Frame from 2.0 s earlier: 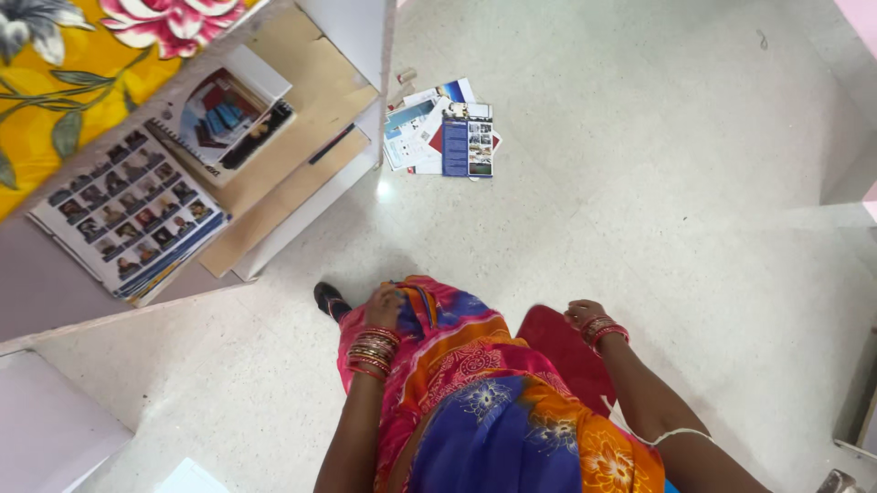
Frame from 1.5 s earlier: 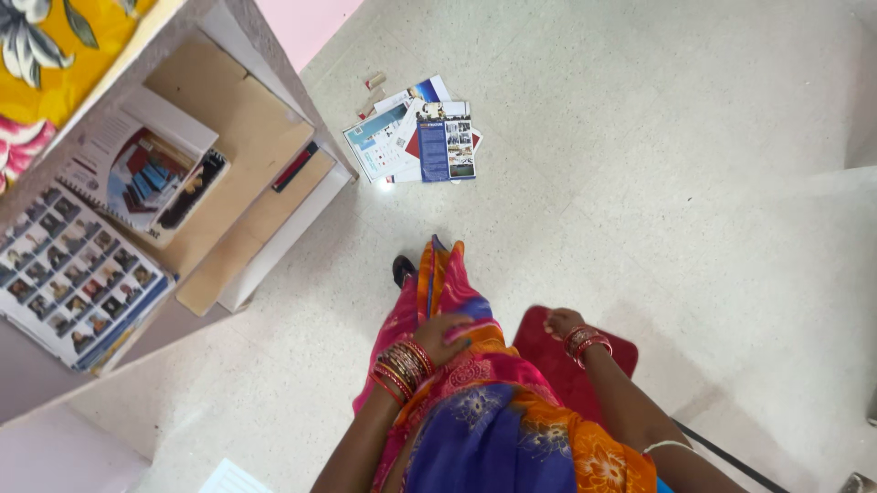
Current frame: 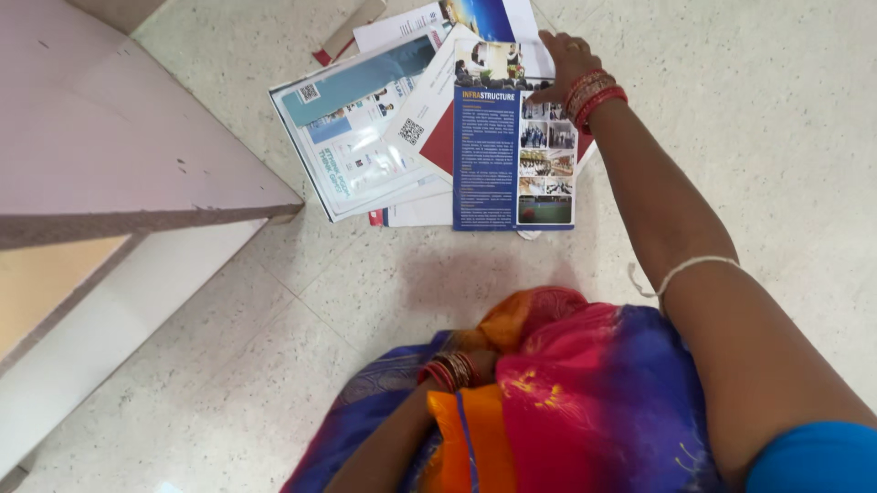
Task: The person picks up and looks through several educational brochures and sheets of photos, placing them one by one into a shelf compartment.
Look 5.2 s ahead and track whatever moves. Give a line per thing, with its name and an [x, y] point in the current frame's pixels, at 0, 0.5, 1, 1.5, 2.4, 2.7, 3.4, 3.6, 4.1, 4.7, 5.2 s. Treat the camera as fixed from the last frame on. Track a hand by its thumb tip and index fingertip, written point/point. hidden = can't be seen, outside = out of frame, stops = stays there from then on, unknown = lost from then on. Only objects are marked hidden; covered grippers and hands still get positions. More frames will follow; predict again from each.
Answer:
blue Infrastructure brochure: [514, 137] [502, 157] [510, 152] [423, 198] [418, 201] [414, 204] [408, 214] [361, 199] stops
red MBA admissions brochure: [438, 130] [438, 130] [438, 130] [502, 161] [507, 147] [507, 145] [588, 77] [551, 97] [440, 202] [446, 201] [484, 158]
left hand: [505, 346]/[505, 335] [438, 245]/[416, 224] [421, 205]/[422, 202] [393, 239]/[393, 236] [402, 246]/[401, 240] [402, 250]/[399, 244] [397, 235]/[353, 220] [415, 205]/[399, 190] [340, 213]/[378, 202] [397, 210]/[399, 212] [353, 199]/[337, 187]
right hand: [531, 109]/[544, 35] [550, 91]/[554, 81] [564, 35]/[564, 19] [521, 164]/[536, 107] [539, 140]/[555, 98] [540, 128]/[558, 107] [678, 8]/[672, 1] [656, 9]/[651, 3] [516, 218]/[503, 219] [491, 160]/[476, 101] [550, 116]/[546, 104]

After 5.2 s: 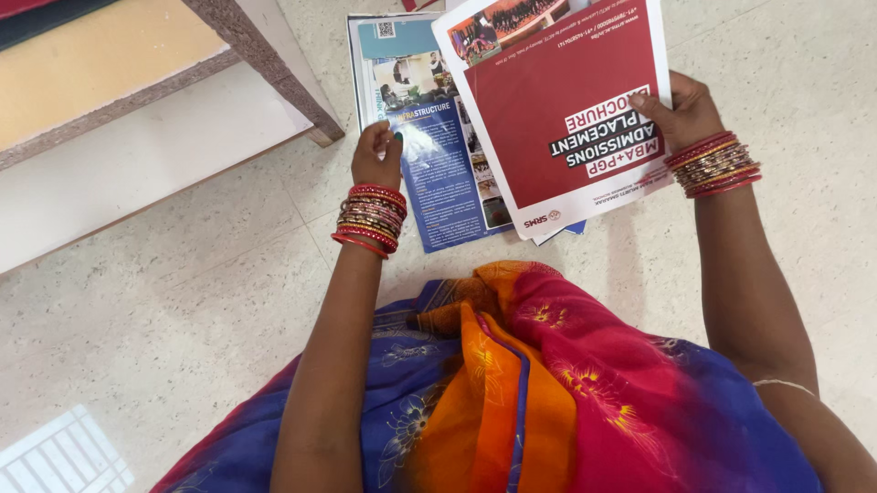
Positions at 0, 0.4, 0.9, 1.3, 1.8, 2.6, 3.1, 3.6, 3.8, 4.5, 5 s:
blue Infrastructure brochure: [445, 153] [412, 151] [394, 119] hidden hidden [389, 153] [393, 142] hidden hidden hidden hidden
red MBA admissions brochure: [559, 110] [489, 152] [470, 148] [453, 161] [454, 164] [452, 170] [461, 167] [487, 170] [513, 152] [525, 148] [476, 173]
RIIM's Scholarship photo sheet: [590, 159] [590, 159] [590, 159] [559, 124] [562, 143] [568, 120] [574, 139] [606, 189] stops
left hand: [398, 135]/[386, 119] [418, 190]/[399, 176] [417, 179]/[427, 186] [416, 193]/[415, 191] [417, 194]/[416, 194] [414, 190]/[421, 196] [424, 187]/[423, 184] [468, 167]/[469, 168] [483, 127]/[489, 99] [450, 188]/[446, 181] [431, 190]/[424, 183]
right hand: [627, 99]/[625, 88] [539, 152]/[538, 154] [521, 155]/[530, 149] [568, 131]/[591, 93] [588, 123]/[598, 118] [635, 88]/[631, 77] [620, 121]/[633, 92] [495, 173]/[491, 145] [554, 140]/[554, 130] [545, 168]/[555, 141] [523, 167]/[530, 157]

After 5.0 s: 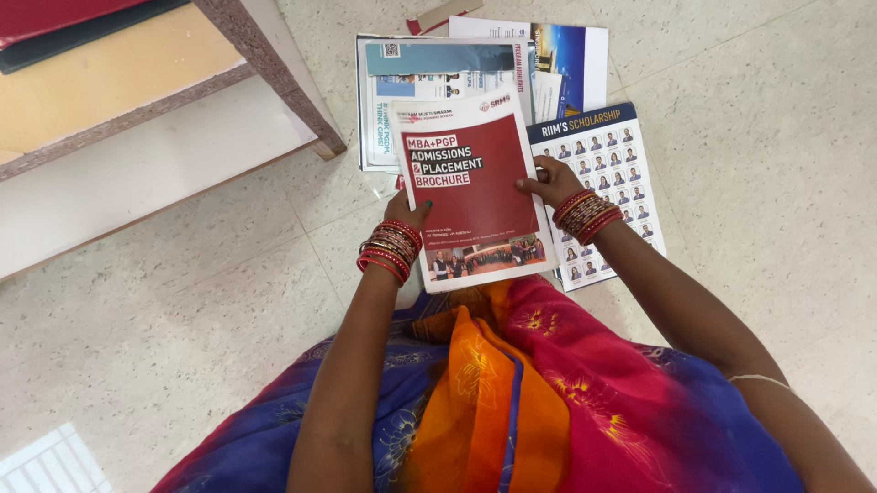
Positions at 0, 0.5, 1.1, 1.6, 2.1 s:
red MBA admissions brochure: [473, 188] [461, 172] [448, 166] [467, 317] outside
left hand: [429, 203]/[423, 197] [430, 188]/[418, 176] [418, 195]/[420, 195] [422, 350]/[417, 354] outside
right hand: [518, 182]/[525, 173] [511, 182]/[513, 177] [526, 186]/[524, 190] [552, 308]/[549, 286] outside

